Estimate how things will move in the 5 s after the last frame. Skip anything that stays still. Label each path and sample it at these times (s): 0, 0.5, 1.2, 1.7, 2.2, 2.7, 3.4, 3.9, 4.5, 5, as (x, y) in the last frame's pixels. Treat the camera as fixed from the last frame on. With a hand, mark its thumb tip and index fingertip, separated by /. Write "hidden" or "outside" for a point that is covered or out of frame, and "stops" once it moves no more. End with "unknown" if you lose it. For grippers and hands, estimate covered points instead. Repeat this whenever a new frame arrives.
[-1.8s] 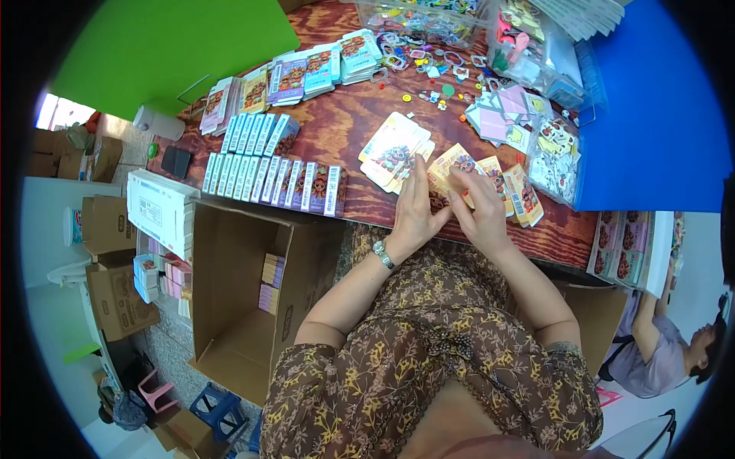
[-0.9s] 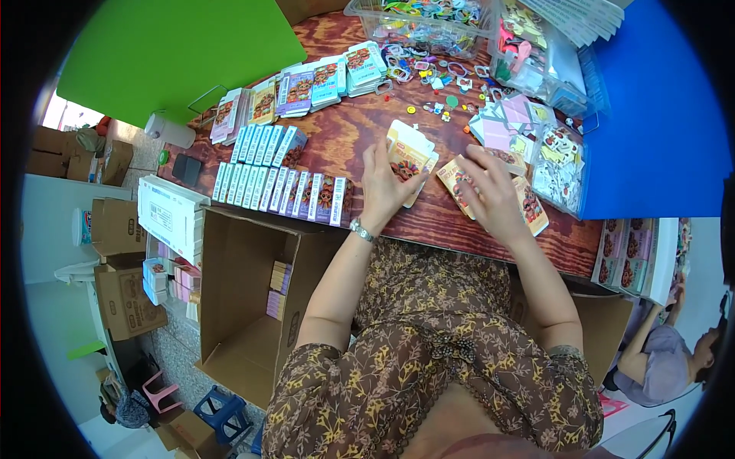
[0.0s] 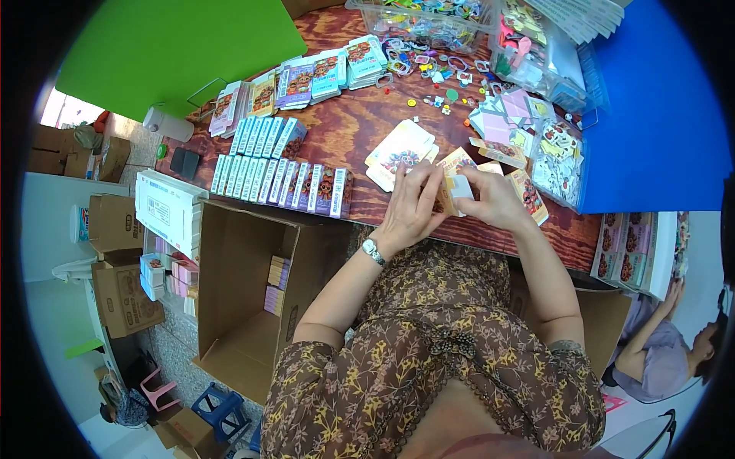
orange printed carton: (450, 190) (435, 190) (440, 197) (441, 195) (440, 198) (479, 177) (492, 171) (504, 159) (448, 143) (493, 174)
stack of flat orange cartons: (400, 155) (400, 155) (400, 155) (400, 155) (400, 155) (412, 157) (411, 157) (413, 157) (254, 84) (264, 93)
left hand: (440, 213)/(438, 166) (444, 208)/(423, 167) (455, 216)/(431, 170) (453, 210)/(424, 160) (454, 208)/(424, 159) (418, 167)/(379, 128) (416, 176)/(379, 158) (408, 170)/(379, 155) (239, 93)/(233, 87) (242, 92)/(234, 80)
right hand: (458, 199)/(456, 186) (453, 207)/(457, 188) (457, 193)/(453, 182) (461, 198)/(458, 182) (453, 199)/(450, 174) (505, 166)/(503, 145) (501, 162)/(500, 139) (506, 155)/(502, 132) (479, 158)/(475, 135) (443, 171)/(443, 145)

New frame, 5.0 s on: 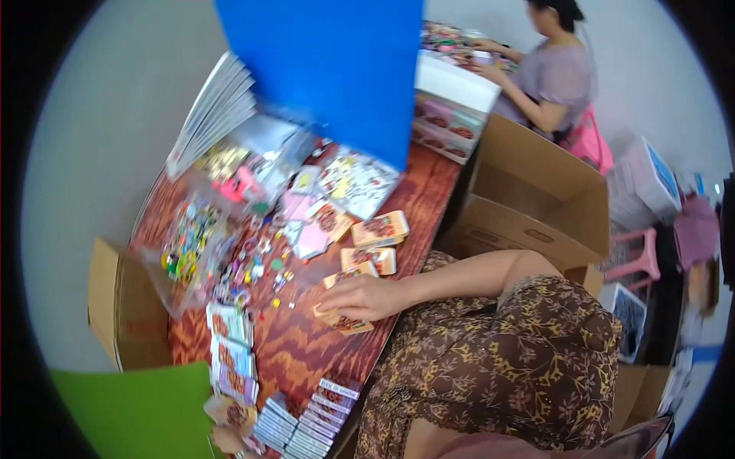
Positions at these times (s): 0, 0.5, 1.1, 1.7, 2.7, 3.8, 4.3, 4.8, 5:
orange printed carton: (343, 314) (347, 273) (358, 208) (344, 225) (405, 328) (363, 331) (373, 323) (369, 318) (343, 321)
left hand: (225, 429)/(212, 430) (301, 312)/(301, 282) (383, 219)/(348, 181) (378, 211)/(313, 209) (422, 364)/(393, 373) (452, 367)/(454, 365) (403, 376)/(405, 379) (391, 319)/(337, 320) (367, 317)/(323, 319)
right hand: (337, 318)/(315, 313) (356, 241)/(338, 222) (380, 197)/(363, 180) (350, 206)/(330, 207) (427, 327)/(376, 327) (380, 330)/(347, 327) (387, 327)/(347, 313) (381, 338)/(341, 320) (346, 301)/(309, 291)

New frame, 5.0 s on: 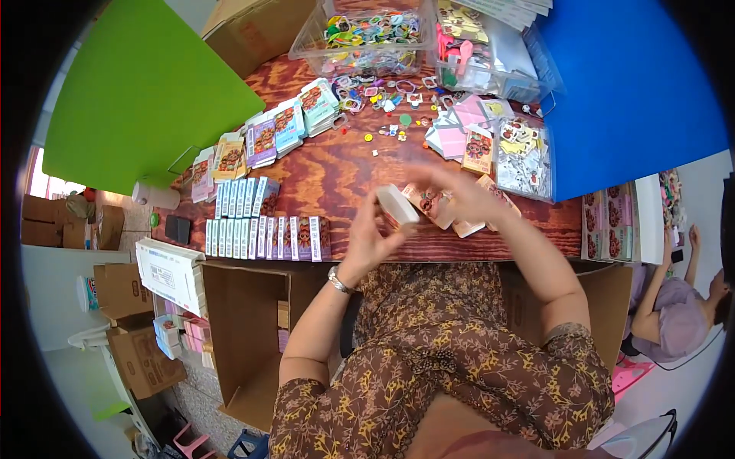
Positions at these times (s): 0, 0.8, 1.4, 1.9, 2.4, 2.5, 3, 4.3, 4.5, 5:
orange printed carton: (395, 209) (385, 180) (380, 182) (374, 190) (379, 193) (382, 190) (380, 191) (380, 185) (382, 177) (379, 179)
small grey card packet: (446, 141) (446, 138) (379, 169) (359, 177) hidden hidden hidden hidden hidden hidden
small plastic trinkets: hidden hidden hidden hidden (406, 88) (409, 87) (406, 116) (406, 134) (385, 139) (380, 168)
left hand: (411, 231)/(387, 188) (401, 192)/(370, 167) (394, 190)/(358, 168) (390, 199)/(354, 173) (395, 202)/(354, 177) (397, 201)/(356, 175) (394, 200)/(355, 176) (394, 196)/(356, 172) (391, 191)/(359, 170) (395, 187)/(358, 167)
right hand: (422, 203)/(411, 162) (452, 157)/(455, 144) (403, 162)/(392, 152) (384, 193)/(362, 183) (414, 94)/(405, 82) (417, 93)/(408, 82) (411, 117)/(403, 105) (413, 137)/(422, 126) (397, 143)/(405, 129) (384, 171)/(383, 158)

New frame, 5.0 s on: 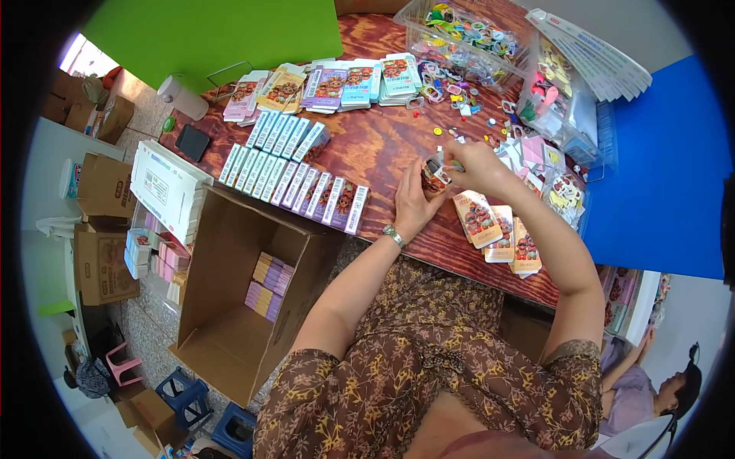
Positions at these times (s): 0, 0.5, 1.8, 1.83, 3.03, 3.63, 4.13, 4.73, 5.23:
orange printed carton: (434, 177) (440, 183) (419, 178) (419, 177) (424, 179) (422, 179) (424, 180) (425, 179) (431, 181)
clear sticker packet: hidden hidden (553, 220) (553, 220) (553, 220) (553, 220) (553, 220) (554, 221) (476, 184)
right hand: (447, 172)/(451, 160) (453, 172)/(450, 160) (551, 221)/(553, 223) (550, 221)/(553, 223) (558, 212)/(560, 204) (551, 224)/(553, 220) (552, 224)/(554, 220) (554, 224)/(556, 221) (481, 182)/(485, 175)

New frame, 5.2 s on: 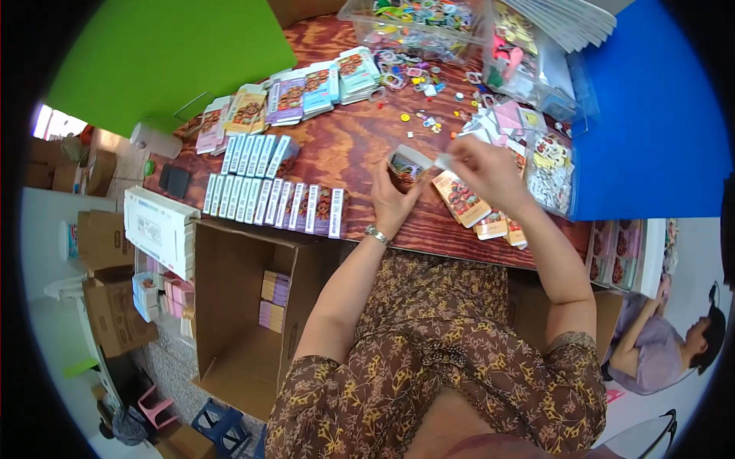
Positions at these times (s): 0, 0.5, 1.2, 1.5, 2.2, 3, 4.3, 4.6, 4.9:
orange printed carton: (407, 169) (402, 169) (404, 170) (405, 169) (412, 180) (403, 180) (408, 192) (365, 199) (350, 213)
clear sticker packet: (442, 163) (397, 164) hidden hidden hidden hidden hidden hidden hidden
left hand: (422, 179)/(392, 154) (418, 181)/(386, 153) (420, 183)/(381, 151) (418, 184)/(382, 157) (398, 189)/(398, 178) (398, 187)/(389, 175) (399, 192)/(397, 176) (361, 199)/(350, 177) (277, 214)/(258, 206)
right hand: (454, 159)/(456, 151) (420, 174)/(410, 160) (416, 186)/(415, 168) (421, 183)/(425, 167) (430, 180)/(427, 167) (416, 180)/(411, 173) (417, 192)/(405, 166) (387, 212)/(378, 179) (371, 229)/(367, 192)

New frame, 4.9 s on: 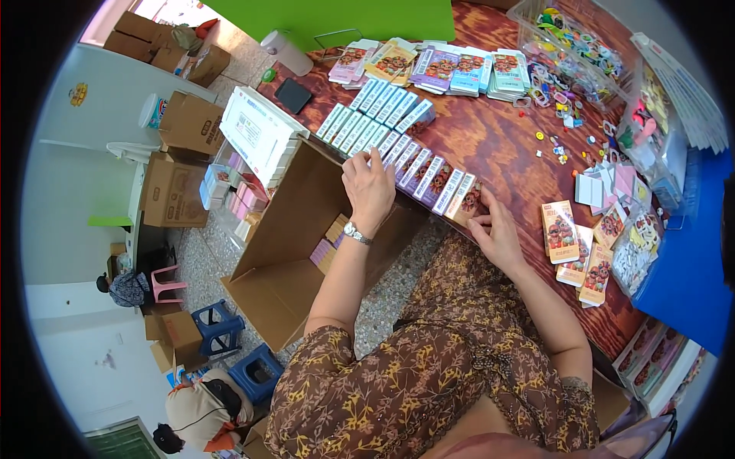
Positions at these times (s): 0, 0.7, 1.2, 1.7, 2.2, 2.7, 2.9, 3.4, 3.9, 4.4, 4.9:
orange printed carton: (463, 199) (480, 197) (483, 155) (487, 161) (455, 196) (395, 158) stops
orange printed carton: (560, 232) (560, 232) (560, 232) (560, 232) (560, 232) (560, 232) (560, 232) (554, 220) (547, 205) (536, 201) (539, 200)
row of purple boxes: (420, 172) (445, 175) (450, 133) stops
small grey card packet: (589, 190) (589, 190) (589, 190) (589, 190) (589, 190) (589, 190) (589, 190) (589, 190) (585, 188) (589, 185) (548, 198)
left hand: (392, 167)/(377, 151) (421, 175)/(411, 157) (429, 133)/(422, 119) (449, 153)/(453, 135) (459, 216)/(453, 184) (388, 168)/(388, 150) (384, 160)/(386, 145) (485, 220)/(493, 189) (536, 222)/(534, 174) (538, 218)/(525, 181) (540, 218)/(525, 177)
right hand: (472, 222)/(483, 187) (469, 211)/(491, 180) (471, 167)/(493, 143) (480, 174)/(509, 146) (454, 218)/(480, 172) (420, 219)/(422, 174) (503, 215)/(502, 191) (536, 207)/(550, 183) (567, 195)/(569, 180) (600, 194)/(602, 181) (566, 213)/(560, 196)

